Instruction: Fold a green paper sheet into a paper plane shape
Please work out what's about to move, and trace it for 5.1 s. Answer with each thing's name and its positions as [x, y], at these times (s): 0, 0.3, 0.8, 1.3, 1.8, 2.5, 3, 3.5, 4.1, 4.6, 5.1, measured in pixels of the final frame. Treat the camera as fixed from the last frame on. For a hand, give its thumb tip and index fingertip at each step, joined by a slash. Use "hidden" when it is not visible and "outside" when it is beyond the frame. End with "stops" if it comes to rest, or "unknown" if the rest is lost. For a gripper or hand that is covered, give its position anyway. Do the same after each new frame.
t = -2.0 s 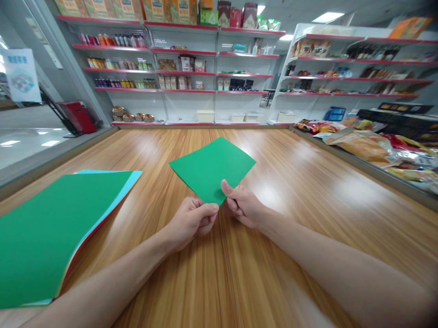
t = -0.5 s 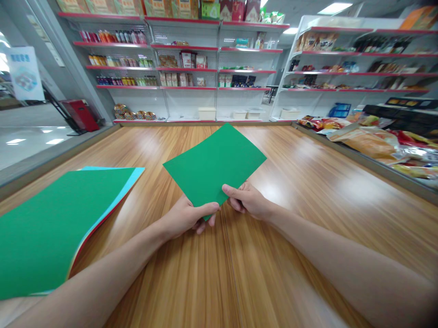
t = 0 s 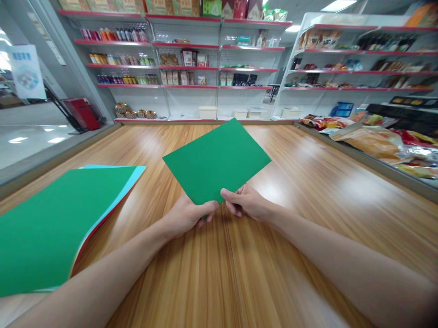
green paper sheet: [216, 161] [222, 161] [222, 161] [222, 164] [224, 165] [220, 159] [213, 165] [217, 163] [217, 164] [213, 165] [200, 168]
left hand: [220, 203]/[211, 213] [219, 201]/[215, 212] [215, 202]/[212, 212] [212, 207]/[210, 218] [215, 208]/[210, 218] [219, 204]/[214, 217] [217, 202]/[213, 215] [215, 204]/[212, 214] [227, 209]/[218, 221] [219, 197]/[220, 220] [219, 196]/[222, 218]
right hand: [220, 191]/[235, 215] [222, 184]/[236, 208] [216, 190]/[227, 213] [217, 191]/[226, 212] [221, 201]/[224, 217] [220, 204]/[224, 218] [223, 199]/[228, 214] [224, 199]/[229, 214] [225, 194]/[231, 210] [223, 199]/[229, 215] [223, 199]/[230, 215]

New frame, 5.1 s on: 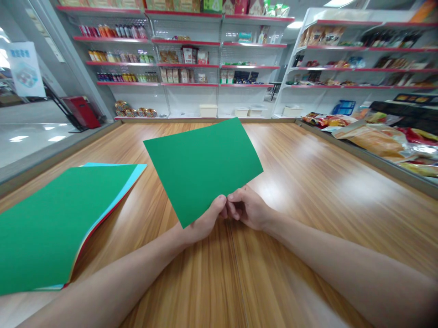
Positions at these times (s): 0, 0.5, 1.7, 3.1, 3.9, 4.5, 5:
green paper sheet: [204, 166] [206, 167] [206, 170] [199, 171] [193, 172] stops
left hand: [224, 195]/[227, 218] [225, 194]/[221, 218] [228, 196]/[223, 219] [223, 195]/[219, 215] [223, 195]/[226, 220] [218, 196]/[213, 213] [217, 196]/[211, 212]

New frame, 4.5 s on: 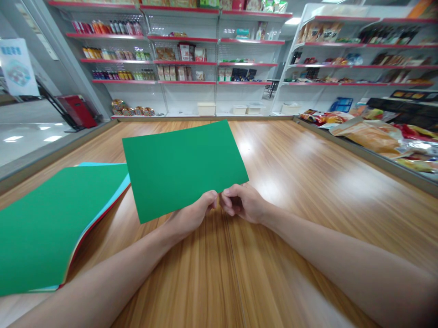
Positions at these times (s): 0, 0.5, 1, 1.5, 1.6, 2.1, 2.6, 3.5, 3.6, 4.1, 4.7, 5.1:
left hand: [213, 192]/[208, 208] [212, 192]/[207, 208] [218, 191]/[216, 214] [215, 192]/[211, 210] stops

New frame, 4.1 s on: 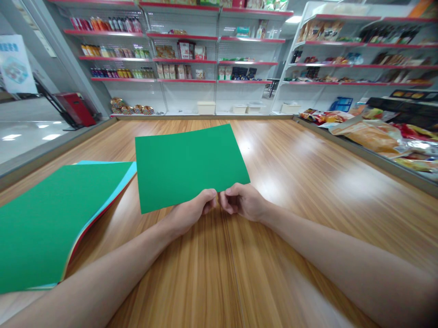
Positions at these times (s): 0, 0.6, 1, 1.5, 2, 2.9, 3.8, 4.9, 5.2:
green paper sheet: [192, 167] [190, 165] [191, 165] [193, 165] [188, 165] [188, 158] [231, 264] [224, 265] [231, 259]
left hand: [212, 190]/[209, 207] [211, 190]/[208, 208] [212, 191]/[210, 207] [212, 191]/[210, 208] [208, 188]/[206, 205] [206, 182]/[206, 197] [220, 208]/[204, 222] [198, 217]/[170, 220] [194, 213]/[166, 216]
right hand: [226, 193]/[229, 208] [224, 193]/[225, 207] [222, 194]/[222, 207] [226, 192]/[223, 206] [229, 188]/[225, 200] [237, 184]/[234, 196] unknown

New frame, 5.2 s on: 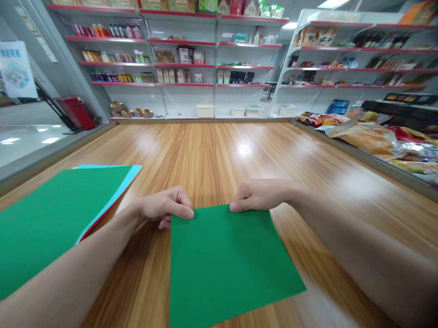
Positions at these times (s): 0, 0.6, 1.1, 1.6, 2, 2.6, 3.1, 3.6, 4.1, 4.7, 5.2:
green paper sheet: [229, 259] [237, 265] [214, 223] stops
left hand: [194, 216]/[167, 219] [203, 219]/[178, 220] [185, 183]/[168, 195] [183, 177]/[162, 196] [181, 177]/[160, 194] [213, 214]/[218, 203] [225, 234]/[231, 198] [224, 227]/[228, 196] [221, 221]/[220, 193] [207, 236]/[195, 195] [203, 242]/[184, 198]
right hand: [231, 213]/[257, 211] [218, 222]/[243, 220] [234, 188]/[256, 195] [241, 182]/[261, 195] [243, 182]/[261, 195] [237, 188]/[256, 196] [237, 184]/[250, 196] stops

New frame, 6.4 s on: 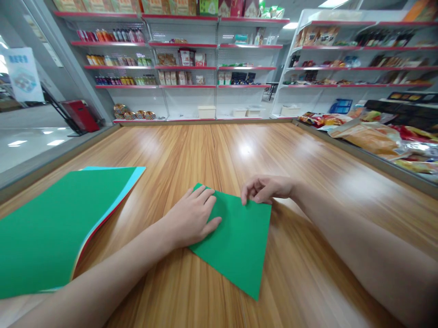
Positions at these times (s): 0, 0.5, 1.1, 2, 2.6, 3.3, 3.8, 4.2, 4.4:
green paper sheet: [226, 230] [210, 186] [214, 180] [213, 180] [207, 187] [208, 187] [208, 186] [209, 185] [210, 189]
left hand: [222, 219]/[218, 202] [229, 224]/[225, 211] [215, 203]/[213, 206] [226, 212]/[223, 215] [231, 221]/[233, 221] [232, 221]/[231, 220] [231, 220]/[229, 222] stops
right hand: [256, 205]/[244, 207] [224, 194]/[218, 197] [227, 204]/[212, 193] [232, 211]/[212, 193] [235, 211]/[208, 197] [234, 210]/[208, 196] [234, 211]/[207, 197] [235, 210]/[207, 197] [235, 208]/[213, 200]

